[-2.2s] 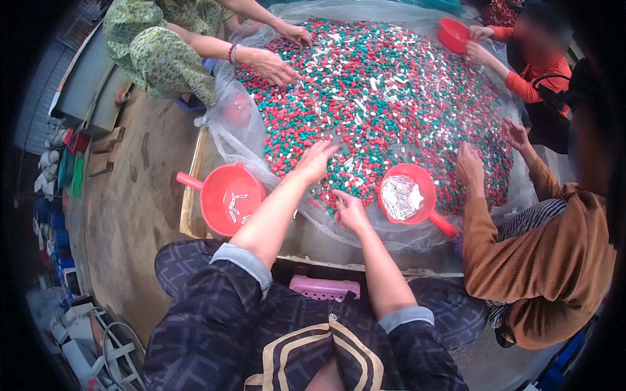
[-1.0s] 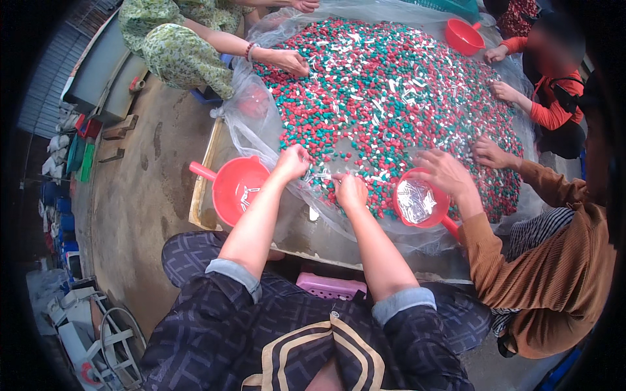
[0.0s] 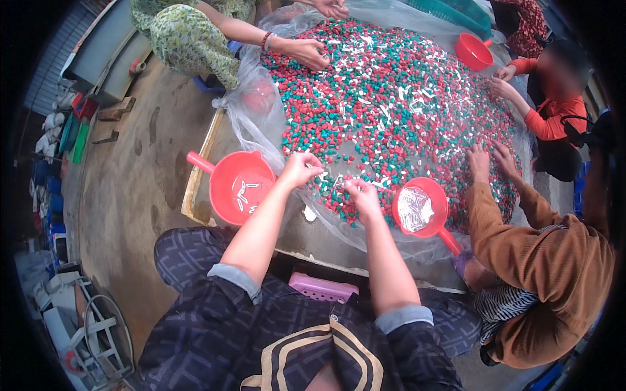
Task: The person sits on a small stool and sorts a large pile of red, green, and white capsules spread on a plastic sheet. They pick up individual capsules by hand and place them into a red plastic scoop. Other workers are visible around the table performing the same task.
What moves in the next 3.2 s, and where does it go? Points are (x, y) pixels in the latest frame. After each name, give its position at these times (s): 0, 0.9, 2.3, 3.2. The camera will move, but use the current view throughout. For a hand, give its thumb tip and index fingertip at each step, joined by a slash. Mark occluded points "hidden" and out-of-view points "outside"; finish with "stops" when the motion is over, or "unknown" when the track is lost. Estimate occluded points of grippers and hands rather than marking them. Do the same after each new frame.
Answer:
left hand: (322, 172)/(318, 170) (283, 147)/(284, 142) (319, 188)/(316, 185) (351, 218)/(367, 205)
right hand: (345, 184)/(345, 185) (342, 182)/(341, 179) (337, 193)/(344, 193) (376, 205)/(378, 198)

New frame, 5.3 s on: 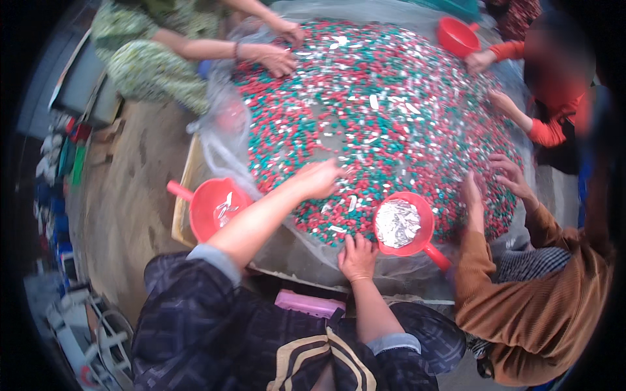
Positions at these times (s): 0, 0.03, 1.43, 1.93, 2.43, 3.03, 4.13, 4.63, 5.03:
small bunch of white sticks: hidden hidden (318, 192) (319, 172) (287, 172) (295, 178) (241, 165) hidden hidden
left hand: (335, 190)/(348, 178) (343, 179)/(355, 166) (316, 205)/(316, 204) (317, 177)/(314, 172) (290, 168)/(290, 165) (291, 186)/(291, 183) (238, 176)/(236, 166) (322, 220)/(337, 209) (319, 161)/(330, 152)
right hand: (344, 252)/(349, 236) (344, 252)/(349, 235) (344, 226)/(346, 228) (356, 223)/(365, 216) (348, 219)/(350, 220) (327, 191)/(326, 184) (374, 235)/(378, 206) (344, 237)/(349, 219) unknown

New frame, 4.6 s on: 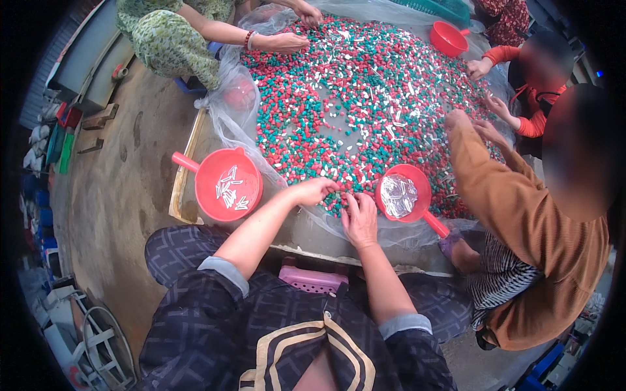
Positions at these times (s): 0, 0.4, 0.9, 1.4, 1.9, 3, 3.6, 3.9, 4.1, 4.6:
left hand: (324, 194)/(337, 185) (322, 139)/(332, 131) (315, 146)/(313, 143) (312, 154)/(314, 150) (290, 148)/(287, 145) (324, 144)/(318, 140) (294, 144)/(287, 141) (258, 155)/(252, 143) (334, 196)/(347, 185) (359, 165)/(366, 151)

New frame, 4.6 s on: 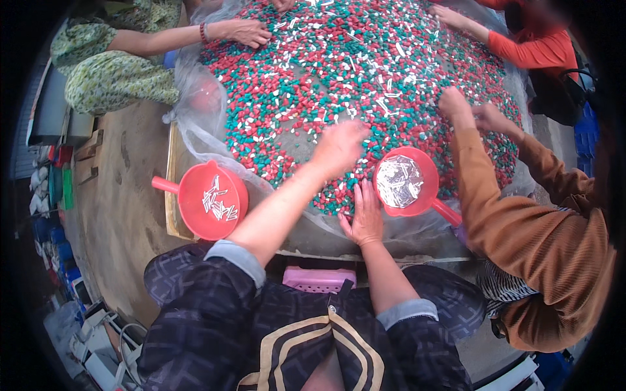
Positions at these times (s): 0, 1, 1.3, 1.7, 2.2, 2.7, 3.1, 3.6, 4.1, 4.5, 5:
left hand: (350, 149)/(357, 131) (305, 133)/(301, 131) (302, 137)/(299, 136) (347, 154)/(350, 150) (366, 161)/(368, 159) (363, 165)/(361, 163) (218, 154)/(214, 152) (324, 176)/(340, 160) (319, 145)/(326, 123) (301, 55)/(296, 45) (346, 149)/(357, 132)

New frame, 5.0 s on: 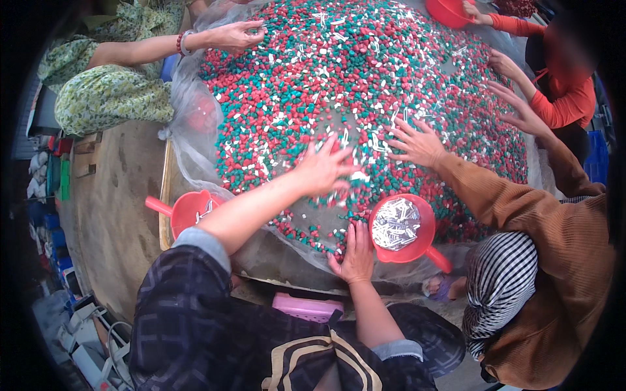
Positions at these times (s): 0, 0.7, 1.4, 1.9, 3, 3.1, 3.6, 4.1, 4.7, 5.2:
small bunch of white sticks: hidden (321, 152) (323, 142) (309, 175) (284, 182) (268, 196) (307, 173) (293, 209) hidden hidden
small bunch of white sticks: hidden hidden (344, 204) (333, 177) (311, 183) (312, 185) (346, 202) (343, 230) (329, 223) (414, 204)
left hand: (345, 186)/(358, 169) (324, 181)/(323, 176) (318, 150)/(318, 149) (303, 176)/(303, 172) (286, 184)/(285, 182) (271, 182)/(274, 183) (317, 177)/(304, 173) (294, 192)/(298, 195) (255, 195)/(260, 182) (271, 174)/(281, 151)
right hand: (330, 255)/(352, 225) (332, 248)/(352, 220) (342, 203)/(349, 203) (332, 190)/(334, 186) (306, 188)/(318, 185) (310, 185)/(319, 183) (340, 202)/(348, 200) (338, 217)/(338, 213) (326, 230)/(331, 225) (411, 203)/(421, 199)

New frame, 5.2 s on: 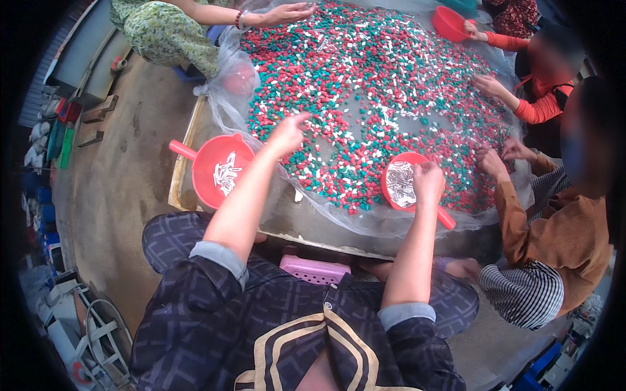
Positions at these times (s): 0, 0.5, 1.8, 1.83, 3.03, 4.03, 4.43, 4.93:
left hand: (298, 134)/(309, 116) (311, 138)/(318, 120) (305, 135)/(307, 135) (301, 131)/(303, 131) (227, 136)/(232, 128) (373, 58)/(364, 48) (370, 140)/(372, 123) (415, 102)/(415, 91)
right hand: (416, 165)/(424, 165) (375, 162)/(378, 159) (347, 209)/(362, 190) (347, 209)/(363, 189) (345, 208)/(359, 188) (344, 214)/(360, 193) (345, 210)/(361, 188) (342, 216)/(358, 192)

